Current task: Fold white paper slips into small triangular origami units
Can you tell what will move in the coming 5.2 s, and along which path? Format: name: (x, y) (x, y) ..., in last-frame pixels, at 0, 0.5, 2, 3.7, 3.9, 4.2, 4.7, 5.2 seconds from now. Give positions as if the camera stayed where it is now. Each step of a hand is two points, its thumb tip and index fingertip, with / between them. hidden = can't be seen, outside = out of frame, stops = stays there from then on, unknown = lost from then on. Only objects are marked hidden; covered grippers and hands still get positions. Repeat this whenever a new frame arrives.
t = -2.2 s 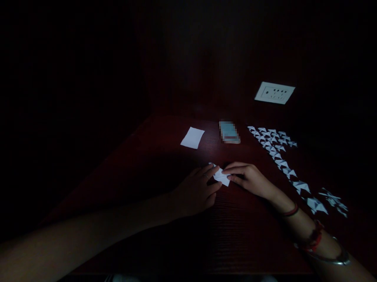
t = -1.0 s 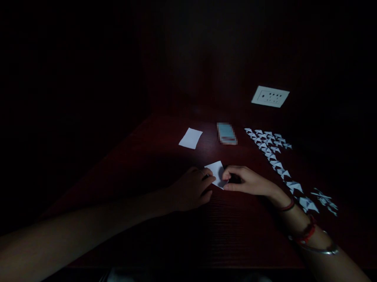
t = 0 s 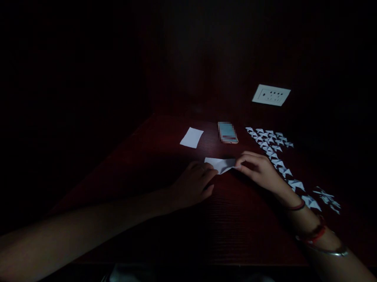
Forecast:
white paper slip: (220, 165) (222, 181) (218, 183) (225, 181) (224, 181) (222, 182) (223, 185) (223, 188)
left hand: (213, 185)/(219, 175) (207, 174)/(215, 172) (206, 186)/(219, 178) (214, 189)/(222, 180) (214, 186)/(222, 179) (211, 186)/(220, 178) stops
right hand: (237, 167)/(237, 170) (230, 176)/(226, 162) (231, 178)/(218, 175) (222, 164)/(221, 155) (222, 169)/(220, 165) (224, 173)/(219, 169) (225, 177)/(215, 175) (226, 180)/(216, 180)

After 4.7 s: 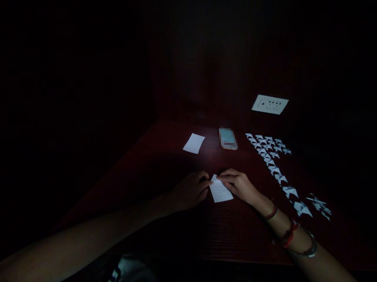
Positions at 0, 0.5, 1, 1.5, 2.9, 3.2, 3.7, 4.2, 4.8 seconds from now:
white paper slip: (221, 190) (221, 192) (221, 192) (218, 193) (219, 194) (220, 194) (220, 180) (220, 180) (222, 185)
left hand: (207, 190)/(214, 183) (209, 190)/(218, 181) (209, 188)/(216, 182) (210, 190)/(217, 183) (204, 193)/(210, 192) (199, 194)/(211, 192) (205, 196)/(216, 190) (209, 207)/(222, 197) (208, 207)/(220, 196)
right hand: (223, 182)/(214, 180) (224, 185)/(215, 185) (224, 183)/(215, 180) (225, 186)/(219, 184) (226, 188)/(217, 183) (227, 188)/(217, 183) (225, 177)/(222, 172) (223, 178)/(222, 172) (225, 182)/(225, 176)

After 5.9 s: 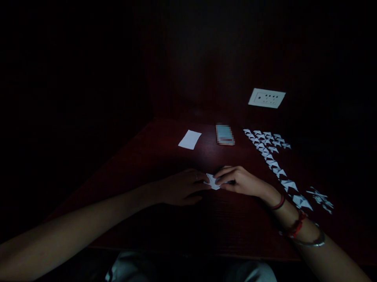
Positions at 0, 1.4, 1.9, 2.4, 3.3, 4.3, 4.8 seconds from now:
right hand: (222, 187)/(215, 187) (221, 182)/(215, 181) (221, 182)/(212, 179) (234, 184)/(227, 187) (224, 175)/(224, 175) (216, 177)/(211, 178) (215, 177)/(210, 178)

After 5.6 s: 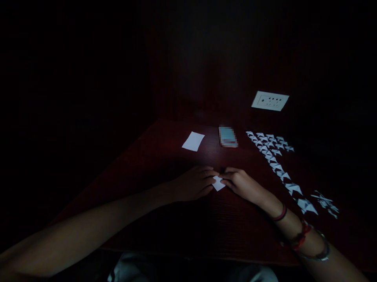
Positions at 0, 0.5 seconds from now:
right hand: (223, 182)/(215, 179) (226, 184)/(223, 186)

